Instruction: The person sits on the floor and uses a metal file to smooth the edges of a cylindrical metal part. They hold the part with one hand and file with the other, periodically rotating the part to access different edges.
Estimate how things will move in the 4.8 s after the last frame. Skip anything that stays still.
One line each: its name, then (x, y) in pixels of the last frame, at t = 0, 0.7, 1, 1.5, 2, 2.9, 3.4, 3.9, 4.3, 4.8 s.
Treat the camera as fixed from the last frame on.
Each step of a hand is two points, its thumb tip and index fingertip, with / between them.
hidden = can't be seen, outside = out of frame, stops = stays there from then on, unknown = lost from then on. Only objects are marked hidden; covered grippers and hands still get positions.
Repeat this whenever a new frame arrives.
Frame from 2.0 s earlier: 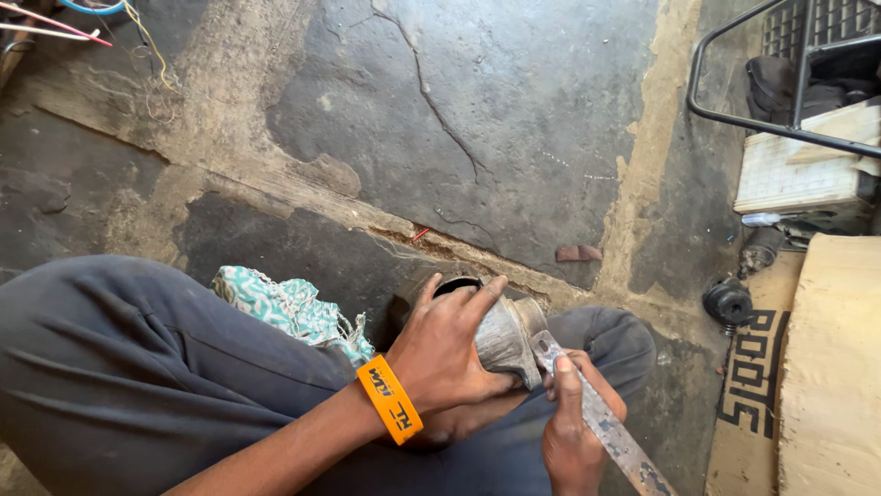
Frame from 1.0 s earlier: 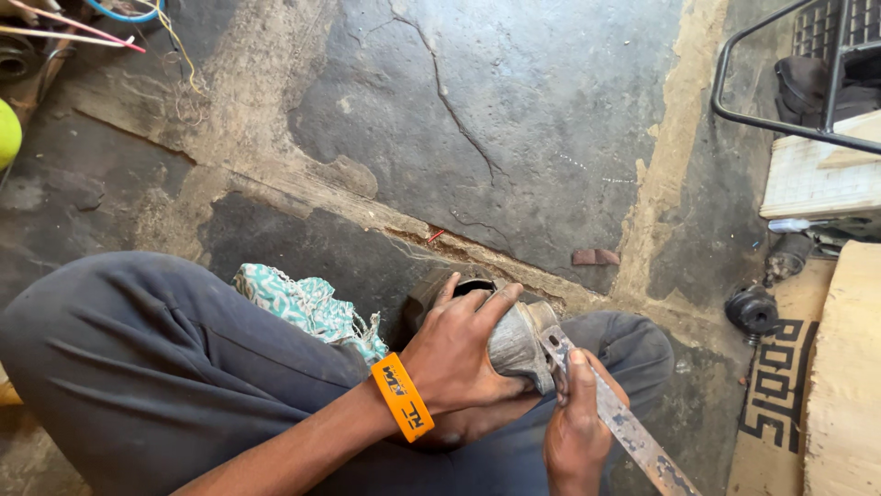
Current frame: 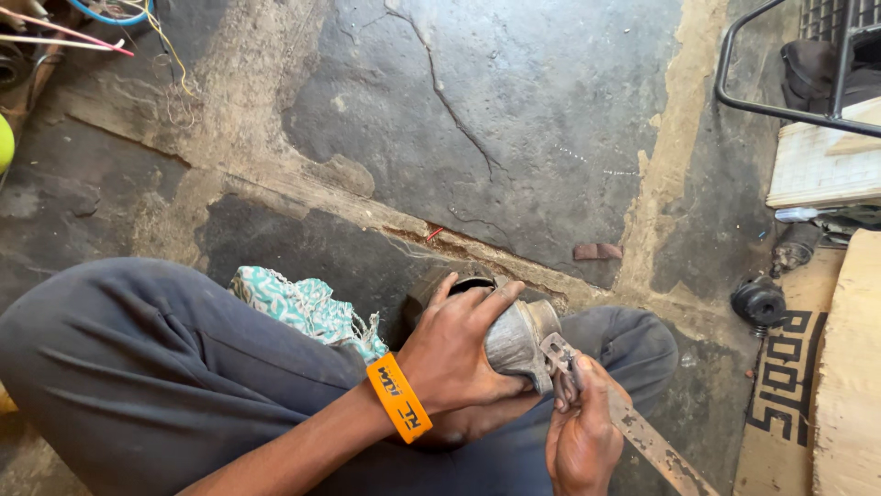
flat rusty metal file: (626, 419) (620, 422) (625, 417) (626, 421) (612, 436) (599, 433) (606, 428) stops
left hand: (529, 387)/(518, 281) (529, 390)/(522, 282) (532, 393)/(523, 283) (530, 388)/(522, 282) (518, 393)/(520, 281) (511, 392)/(517, 284) (506, 390)/(513, 281) (521, 395)/(520, 282) stops
right hand: (592, 368)/(569, 363) (587, 360)/(556, 375) (583, 353)/(554, 361) (580, 353)/(557, 359) (575, 374)/(550, 383) (557, 364)/(539, 384) (553, 353)/(539, 369) (551, 364)/(549, 352) (552, 352)/(547, 352) (558, 372)/(550, 359)

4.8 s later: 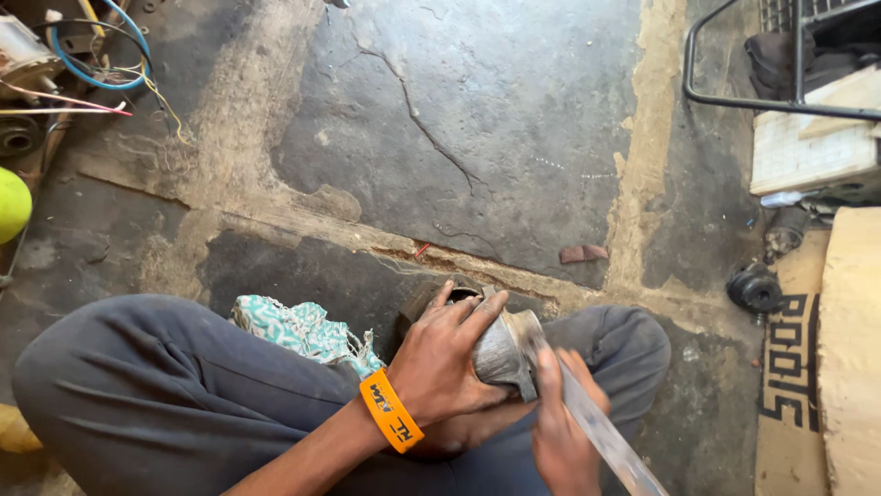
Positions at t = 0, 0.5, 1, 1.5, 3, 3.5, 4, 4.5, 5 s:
grey cylindrical metal housing: (502, 349) (502, 344) (486, 328) (496, 338) (498, 342) (503, 350) (510, 359) stops
flat rusty metal file: (592, 417) (603, 428) (631, 429) (643, 427) (549, 365) (618, 441) (629, 454) (631, 444) (640, 440)
left hand: (512, 393)/(503, 287) (510, 389)/(500, 286) (491, 343)/(485, 297) (508, 391)/(479, 280) (486, 339)/(488, 287) (517, 398)/(491, 281) (524, 411)/(493, 296) (528, 408)/(495, 290) (531, 408)/(497, 289)
right hand: (545, 371)/(537, 359) (557, 370)/(538, 390) (590, 382)/(578, 416) (614, 390)/(593, 417) (541, 342)/(529, 366) (569, 377)/(548, 394) (579, 388)/(552, 405) (576, 376)/(553, 400) (576, 376)/(552, 392)

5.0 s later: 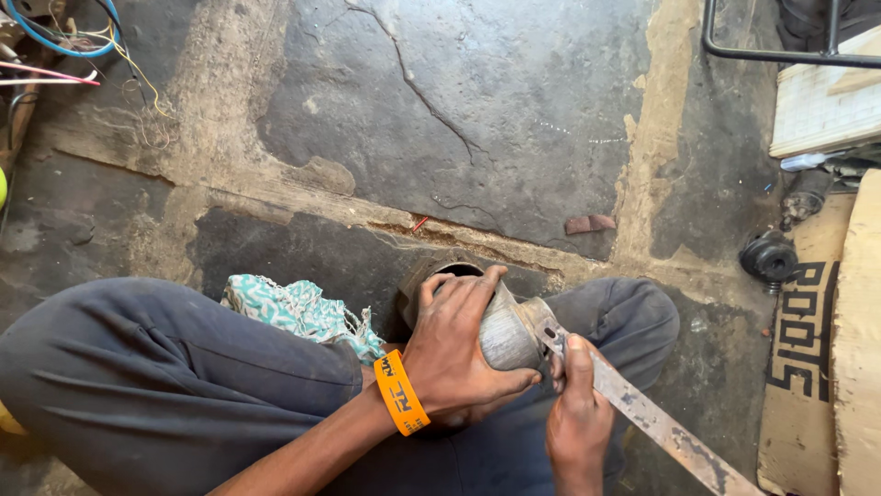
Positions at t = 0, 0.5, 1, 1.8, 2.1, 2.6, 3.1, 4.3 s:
flat rusty metal file: (644, 413) (646, 414) (632, 413) (643, 409) (634, 417) (626, 411) (628, 417) (620, 418)
right hand: (580, 350)/(554, 365) (579, 347)/(555, 361) (580, 346)/(554, 366) (600, 356)/(574, 359) (595, 361)/(569, 363) (589, 358)/(564, 363) (582, 357)/(556, 364) (567, 347)/(552, 370)

